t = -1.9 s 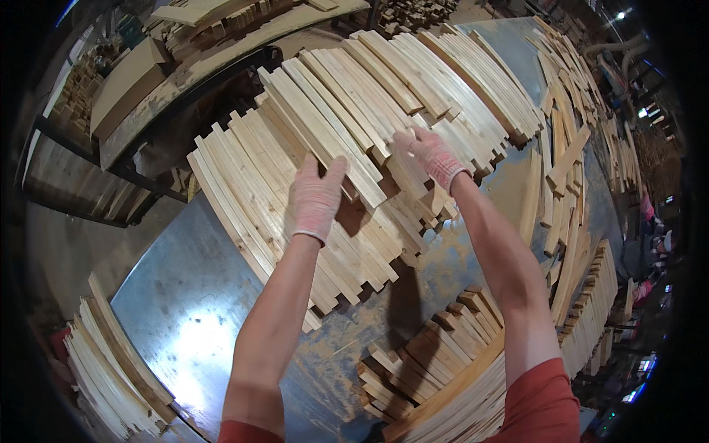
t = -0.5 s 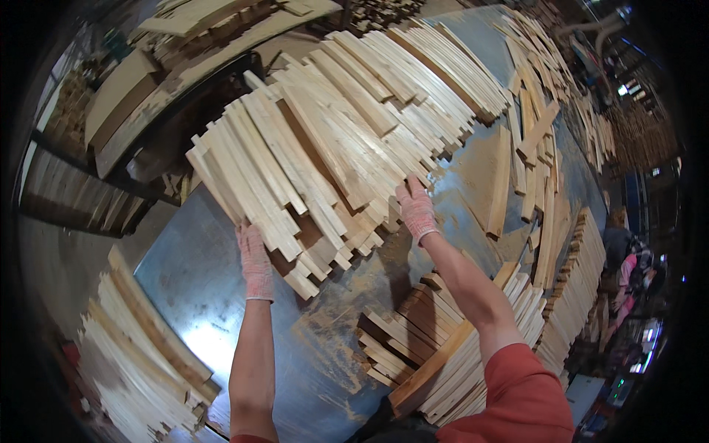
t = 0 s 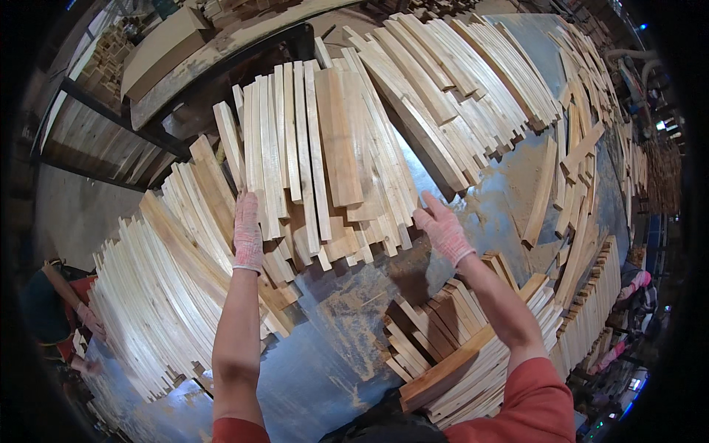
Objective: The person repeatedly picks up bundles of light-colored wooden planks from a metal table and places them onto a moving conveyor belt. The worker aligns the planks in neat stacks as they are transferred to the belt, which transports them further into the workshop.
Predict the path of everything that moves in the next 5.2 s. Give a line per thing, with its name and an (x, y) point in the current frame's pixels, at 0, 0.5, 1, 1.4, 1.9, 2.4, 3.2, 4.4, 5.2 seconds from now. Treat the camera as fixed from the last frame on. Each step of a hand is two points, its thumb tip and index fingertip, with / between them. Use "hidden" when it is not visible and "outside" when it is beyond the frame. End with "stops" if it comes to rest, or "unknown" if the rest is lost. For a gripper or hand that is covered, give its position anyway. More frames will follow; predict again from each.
bundle of pale wooden strips: (290, 150) (296, 143) (293, 177) (282, 190) (272, 190) (265, 201) (261, 223) hidden hidden
stack of pale wooden strips: (360, 166) (356, 150) (356, 150) (356, 150) (356, 150) (356, 150) (356, 150) (356, 150) hidden
left hand: (244, 195)/(249, 188) (265, 172)/(246, 168) (279, 222)/(253, 204) (282, 231)/(258, 215) (277, 233)/(251, 220) (280, 230)/(258, 219) (273, 243)/(240, 226) unknown
right hand: (417, 211)/(424, 196) (341, 159)/(362, 139) (334, 207)/(357, 168) (329, 200)/(339, 197) (300, 189)/(326, 179) (326, 164)/(332, 163) (301, 193)/(327, 194) unknown

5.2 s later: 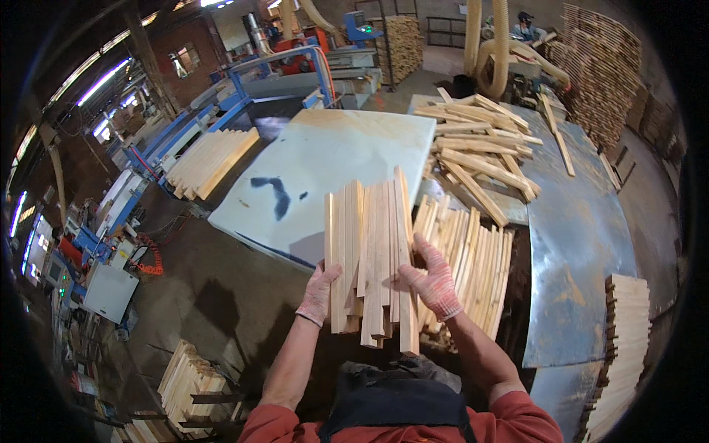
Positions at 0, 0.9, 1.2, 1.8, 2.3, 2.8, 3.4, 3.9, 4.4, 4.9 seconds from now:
bundle of pale wooden strips: (371, 260) (262, 183) (245, 170) (240, 161) (228, 152) (225, 157) (221, 156) (221, 156) hidden hidden
small bunch of wooden strips: hidden hidden hidden hidden (270, 178) (275, 174) (273, 175) (254, 178) stops
left hand: (341, 266)/(341, 255) (274, 198)/(263, 183) (257, 180)/(248, 167) (243, 177)/(244, 164) (245, 177)/(249, 164) (214, 170)/(216, 158) (172, 167)/(165, 161) (163, 171)/(161, 164) (199, 206)/(208, 211) (271, 300)/(281, 305)
right hand: (401, 269)/(419, 239) (286, 197)/(298, 199) (266, 178)/(278, 180) (246, 164)/(268, 156) (265, 166)/(280, 155) (258, 169)/(273, 170) (264, 173)/(272, 162) (242, 185)/(249, 179) (237, 257)/(251, 257) (254, 378)/(258, 381)

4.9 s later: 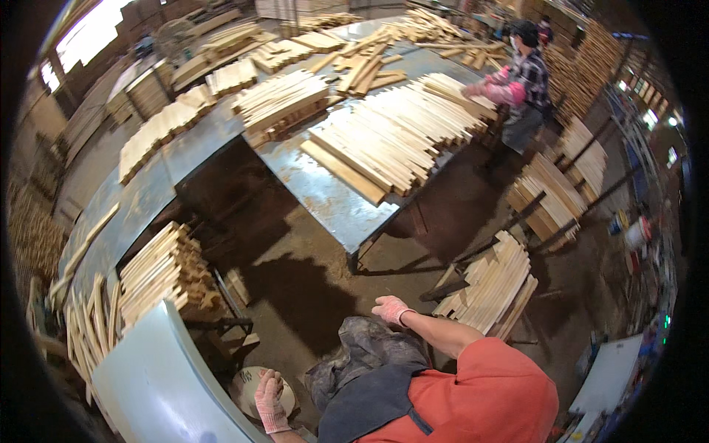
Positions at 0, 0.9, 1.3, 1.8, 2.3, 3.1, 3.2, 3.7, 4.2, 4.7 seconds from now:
wide bundle of pale wooden strips: (366, 150) (366, 150) (381, 142) (369, 146) (365, 146) (313, 179) (291, 193) (197, 364) (195, 420) outside
left hand: (271, 380)/(271, 372) (335, 208)/(335, 209) (346, 182)/(352, 188) (326, 188)/(315, 192) (332, 173)/(328, 178) (296, 220)/(286, 223) (278, 237)/(266, 238) (220, 417)/(222, 409) outside outside
right hand: (375, 311)/(378, 308) (429, 174)/(447, 168) (439, 152)/(452, 150) (428, 158)/(430, 158) (407, 145)/(406, 149) (374, 156)/(382, 154) (353, 156)/(360, 155) (195, 278)/(195, 281) (163, 345)/(165, 346) (170, 410)/(172, 410)

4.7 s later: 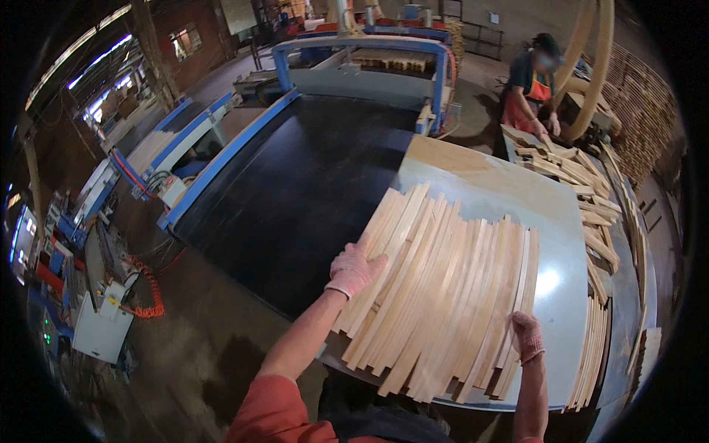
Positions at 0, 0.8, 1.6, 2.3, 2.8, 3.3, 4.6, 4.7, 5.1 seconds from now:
wide bundle of pale wooden strips: (449, 293) (254, 203) (293, 197) stops
small bunch of wooden strips: (371, 249) (218, 175) hidden hidden hidden hidden hidden hidden hidden
left hand: (384, 260)/(363, 235) (230, 183)/(217, 175) (309, 194)/(319, 179) (502, 433)/(506, 426) (564, 442)/(564, 437) (579, 440)/(576, 435) unknown
right hand: (518, 316)/(516, 316) (286, 212)/(299, 215) (294, 318)/(295, 319) outside outside unknown

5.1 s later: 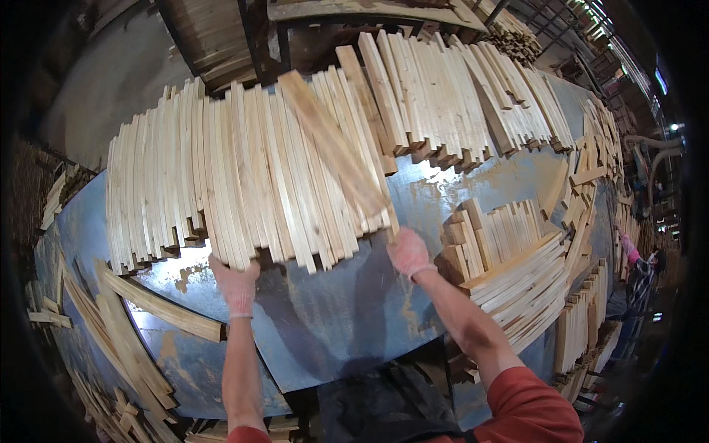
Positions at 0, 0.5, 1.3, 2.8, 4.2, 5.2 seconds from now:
wide bundle of knotty wooden strips: (294, 172) (332, 320) (336, 332) outside outside hidden
wide brown plank: (332, 144) (380, 306) (380, 315) outside outside hidden
left hand: (256, 263)/(216, 250) (305, 403)/(263, 393) (242, 348)/(223, 334) outside unknown
right hand: (393, 244)/(400, 240) (424, 375)/(426, 360) (425, 304)/(430, 284) outside/(307, 424) outside unknown

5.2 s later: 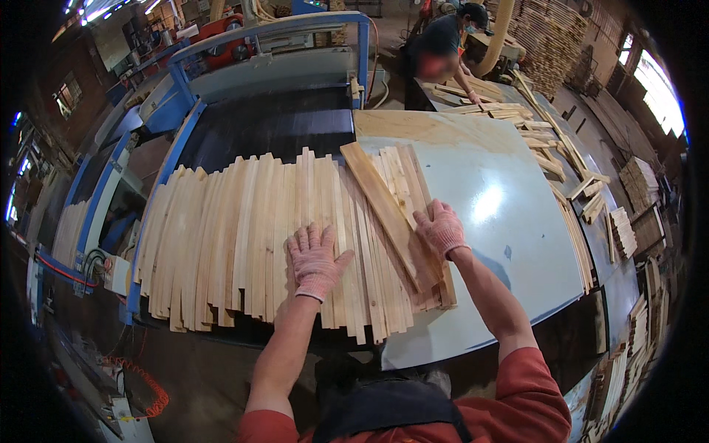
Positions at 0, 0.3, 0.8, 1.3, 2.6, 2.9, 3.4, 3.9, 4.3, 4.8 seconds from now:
wide bundle of knotty wooden strips: (354, 238) (351, 238) (349, 243) (315, 120) stops
wide brown plank: (388, 216) (389, 213) (459, 224) (454, 225) hidden hidden (453, 248) (464, 240) (459, 239) (446, 233)
narrow bundle of wooden strips: hidden hidden hidden (413, 237) (423, 218) (424, 232) (403, 250) (401, 243) (405, 239) (406, 239)
left hand: (350, 254)/(328, 225) (354, 256)/(335, 229) (374, 244)/(351, 237) (398, 245)/(375, 231) (127, 275)/(109, 269) (126, 266)/(113, 257) (281, 300)/(286, 285) (367, 271)/(353, 250) (372, 272)/(359, 249) (373, 272)/(358, 248)
right hand: (415, 216)/(435, 209) (394, 242)/(406, 211) (463, 248)/(478, 224) (461, 266)/(475, 242) (415, 255)/(424, 234) (405, 255)/(419, 236) (475, 308)/(493, 290) (481, 305)/(486, 285) (485, 294)/(473, 279) (468, 292)/(453, 282)

